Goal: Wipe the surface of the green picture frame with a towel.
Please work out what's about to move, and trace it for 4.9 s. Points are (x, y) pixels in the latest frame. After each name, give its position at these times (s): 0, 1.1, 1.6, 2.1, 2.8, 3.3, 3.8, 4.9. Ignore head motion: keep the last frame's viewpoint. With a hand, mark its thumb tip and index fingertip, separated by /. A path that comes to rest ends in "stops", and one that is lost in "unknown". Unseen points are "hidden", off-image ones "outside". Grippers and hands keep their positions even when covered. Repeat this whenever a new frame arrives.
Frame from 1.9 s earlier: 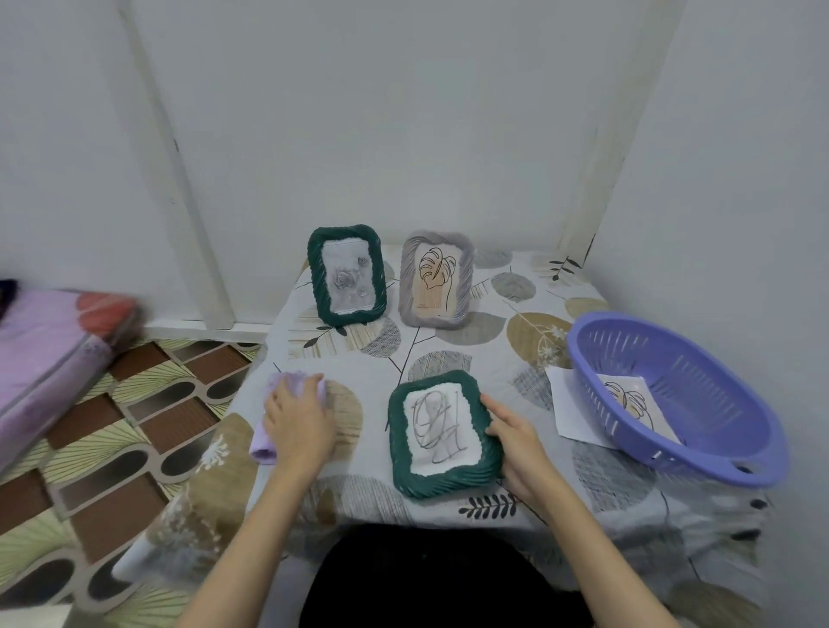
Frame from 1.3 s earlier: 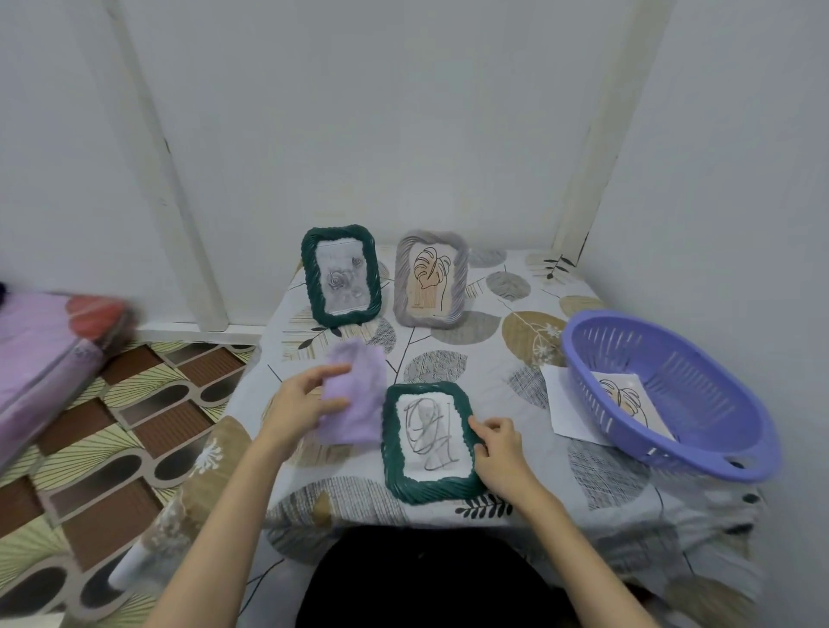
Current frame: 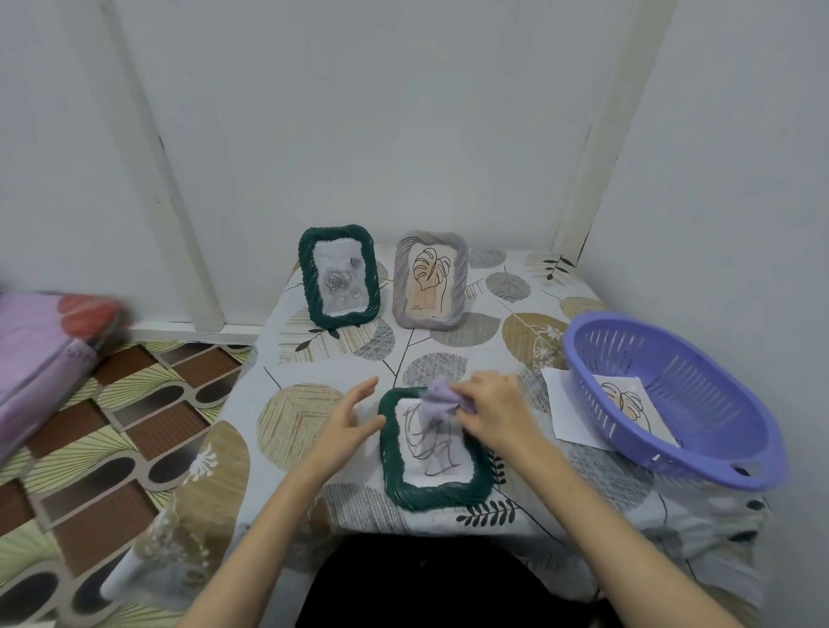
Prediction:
lilac towel: (443, 400) (417, 408) (411, 419) (428, 429) (425, 402) (423, 453) (423, 466) (459, 465)
left hand: (388, 418)/(383, 379) (399, 476)/(392, 392) stops
right hand: (451, 400)/(449, 390) (413, 417)/(416, 401) (409, 435)/(403, 419) (431, 444)/(433, 433) (431, 402)/(430, 382) (417, 453)/(415, 425) (417, 473)/(407, 452) (451, 461)/(441, 443)

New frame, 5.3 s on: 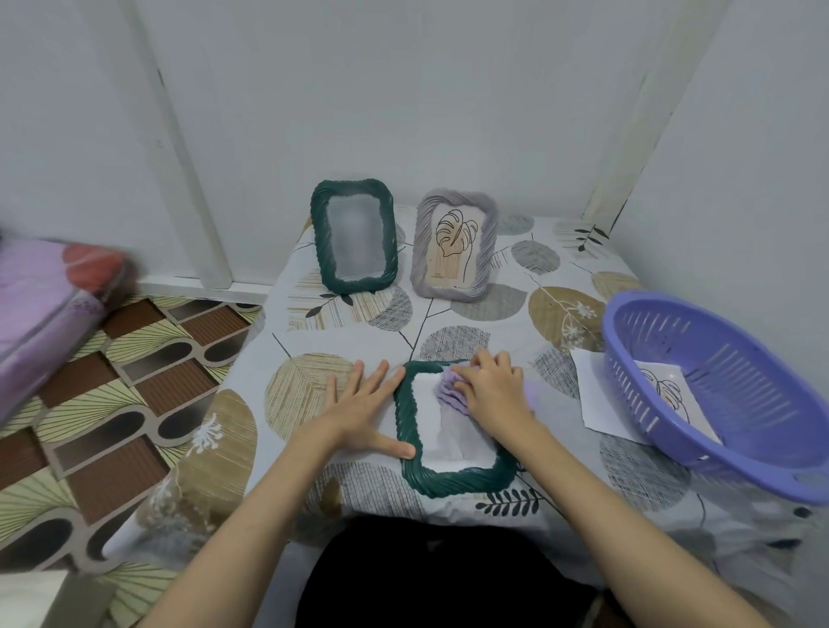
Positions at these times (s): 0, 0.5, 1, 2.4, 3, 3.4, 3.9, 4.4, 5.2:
lilac towel: (459, 390) (439, 425) (434, 433) (489, 460) (402, 368) (332, 389) (311, 384) stops
green picture frame with cat drawing: (453, 427) (453, 427) (453, 427) (453, 427) (453, 427) (453, 427) (464, 423) (503, 369) (554, 299)
left hand: (415, 453)/(404, 364) (420, 457)/(405, 364) (419, 455)/(405, 365) (419, 448)/(402, 363) (403, 383)/(406, 337) (337, 375)/(343, 356) (435, 435)/(424, 367) (455, 387)/(453, 293) (504, 309)/(524, 224)
right hand: (453, 375)/(451, 367) (429, 417)/(419, 406) (426, 415)/(417, 408) (491, 455)/(510, 444) (450, 381)/(445, 362) (483, 407)/(484, 379) (502, 425)/(511, 368) (539, 381)/(606, 296) (592, 259)/(596, 209)

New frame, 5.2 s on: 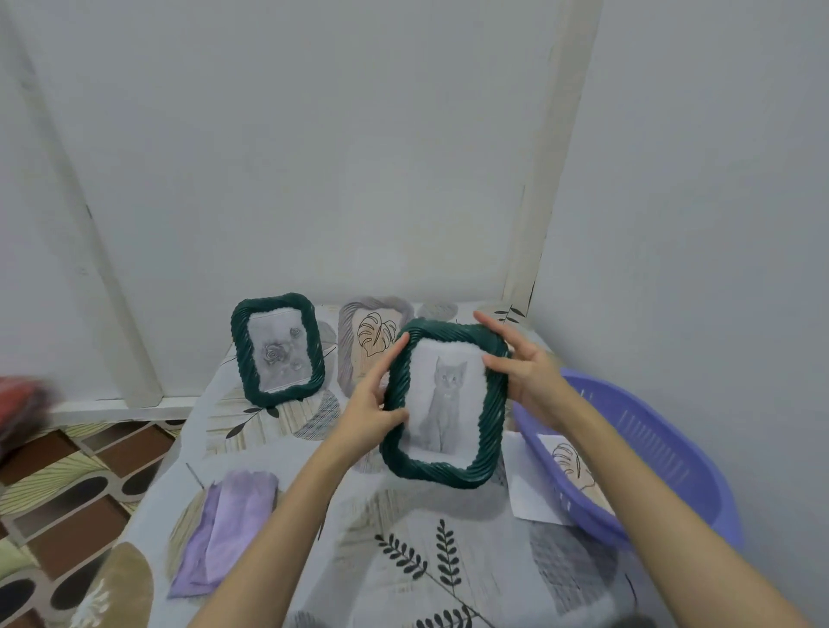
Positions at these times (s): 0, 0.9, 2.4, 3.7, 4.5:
green picture frame with cat drawing: (446, 403) (478, 353) stops
purple plastic basket: (635, 464) (635, 464) (615, 464) (668, 432) (642, 489)
stack of white paper prints: (531, 483) (531, 483) (535, 486) (511, 433) (579, 406)
left hand: (408, 414)/(412, 336) (435, 381)/(443, 334) (540, 498)/(520, 447) (497, 468)/(508, 424) (559, 440)/(527, 354)
right hand: (477, 359)/(473, 316) (507, 335)/(501, 311) (716, 498)/(690, 441) (744, 498)/(752, 458) (618, 417)/(610, 379)

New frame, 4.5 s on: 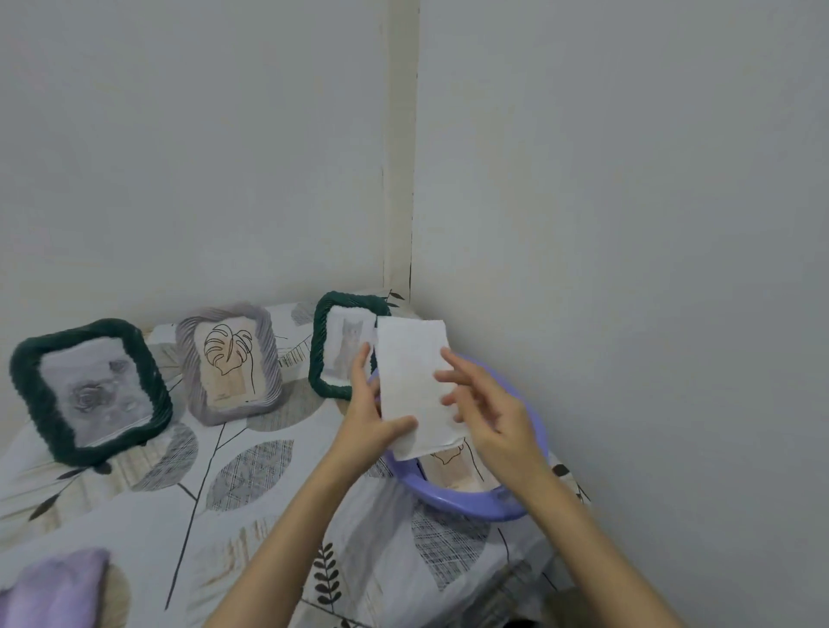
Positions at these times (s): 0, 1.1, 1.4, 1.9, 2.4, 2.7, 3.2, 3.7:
lilac towel: (54, 592) (54, 592) (54, 592) (54, 592) (94, 604) (61, 616) outside outside
purple plastic basket: (477, 453) (453, 434) (455, 431) stops
stack of white paper prints: (417, 386) (450, 442) (444, 450) stops
left hand: (415, 421)/(375, 342) (401, 435)/(373, 389) (416, 460)/(379, 400) (94, 579)/(95, 557) outside outside outside/(20, 597) outside/(40, 558)
right hand: (453, 389)/(439, 354) (470, 429)/(443, 409) (524, 437)/(511, 392) (289, 502)/(268, 492) (102, 617)/(71, 606) (57, 621)/(45, 587) outside/(47, 582) (125, 586)/(140, 526)

